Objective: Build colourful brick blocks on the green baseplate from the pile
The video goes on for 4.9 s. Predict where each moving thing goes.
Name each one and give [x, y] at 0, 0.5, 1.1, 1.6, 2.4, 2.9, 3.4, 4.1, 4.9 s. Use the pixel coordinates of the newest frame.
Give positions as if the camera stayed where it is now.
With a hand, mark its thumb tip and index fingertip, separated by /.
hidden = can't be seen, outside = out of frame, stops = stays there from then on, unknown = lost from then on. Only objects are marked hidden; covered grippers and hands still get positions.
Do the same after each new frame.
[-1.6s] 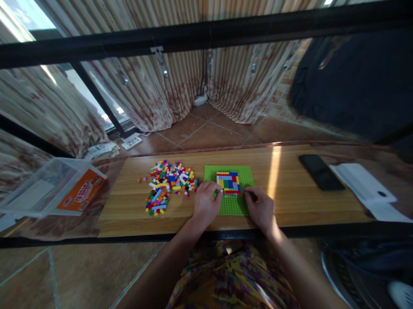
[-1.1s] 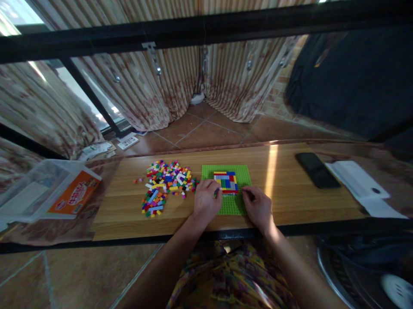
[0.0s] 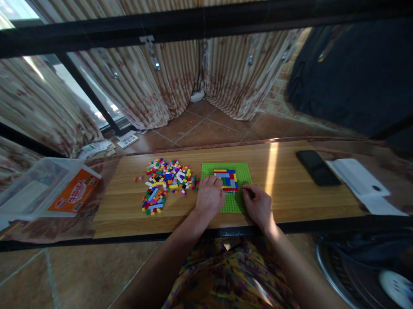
left hand: [219, 190]/[223, 189] [219, 188]/[223, 187] [217, 188]/[219, 184] [216, 185]/[217, 183] [217, 184]/[217, 184] [200, 189]/[204, 187] [183, 196]/[186, 195] [204, 195]/[207, 196] [223, 190]/[226, 190]

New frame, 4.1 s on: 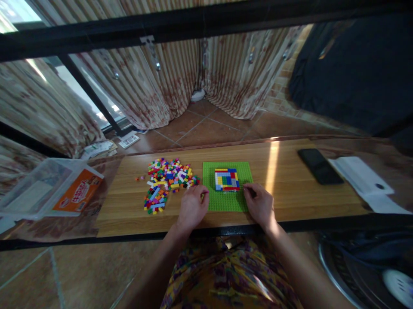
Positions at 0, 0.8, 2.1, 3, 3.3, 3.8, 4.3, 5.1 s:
left hand: [205, 194]/[208, 195] [224, 189]/[227, 189] [186, 191]/[187, 188] [208, 193]/[210, 195] [215, 193]/[218, 193] [219, 190]/[222, 191] stops

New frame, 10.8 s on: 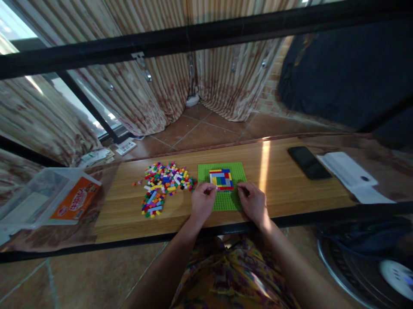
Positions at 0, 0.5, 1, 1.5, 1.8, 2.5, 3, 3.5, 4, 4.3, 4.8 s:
green baseplate with brick structure: [222, 185] [222, 185] [222, 185] [222, 185] [222, 185] [227, 191] [231, 190] [236, 186] [222, 187] [216, 188] [216, 192]
left hand: [214, 189]/[216, 189] [217, 189]/[216, 189] [218, 190]/[223, 191] [218, 192]/[221, 191] [212, 207]/[218, 196] [203, 216]/[208, 206] [199, 194]/[204, 186] [186, 185]/[189, 185] [176, 197]/[179, 192] [170, 208]/[153, 195] [174, 200]/[157, 187]
right hand: [240, 188]/[236, 187] [240, 188]/[237, 187] [240, 188]/[237, 188] [239, 188]/[237, 188] [239, 188]/[237, 188] [243, 203]/[240, 195] [239, 210]/[242, 200] [240, 204]/[246, 199] [216, 203]/[220, 203] [204, 209]/[211, 202] [186, 217]/[189, 209]

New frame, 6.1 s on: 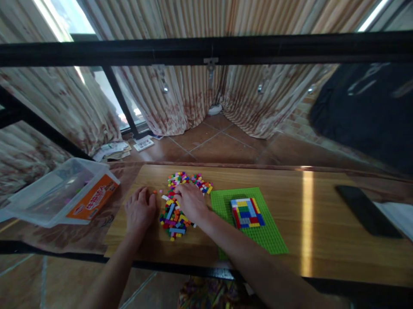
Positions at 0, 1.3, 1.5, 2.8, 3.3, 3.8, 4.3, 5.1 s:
right hand: [175, 196]/[175, 197] [243, 200]/[238, 203] [243, 200]/[238, 203] [238, 199]/[235, 201] [186, 179]/[185, 171] [172, 191]/[168, 188] [192, 200]/[185, 204] [182, 200]/[181, 202]

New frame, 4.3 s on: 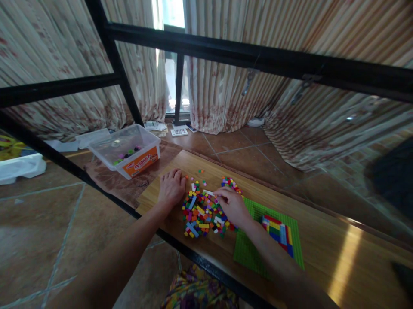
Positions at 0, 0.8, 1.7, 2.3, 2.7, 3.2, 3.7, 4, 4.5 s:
long white brick: [208, 193] [207, 193] [233, 202] [236, 201] [240, 208] [283, 232] [295, 227] [285, 224] [285, 226]
right hand: [219, 197]/[211, 197] [208, 193]/[206, 194] [234, 207]/[231, 199] [231, 200]/[228, 203] [243, 209]/[234, 202] [282, 233]/[279, 226] [299, 229]/[289, 222] [294, 229]/[283, 222] [289, 228]/[280, 222]

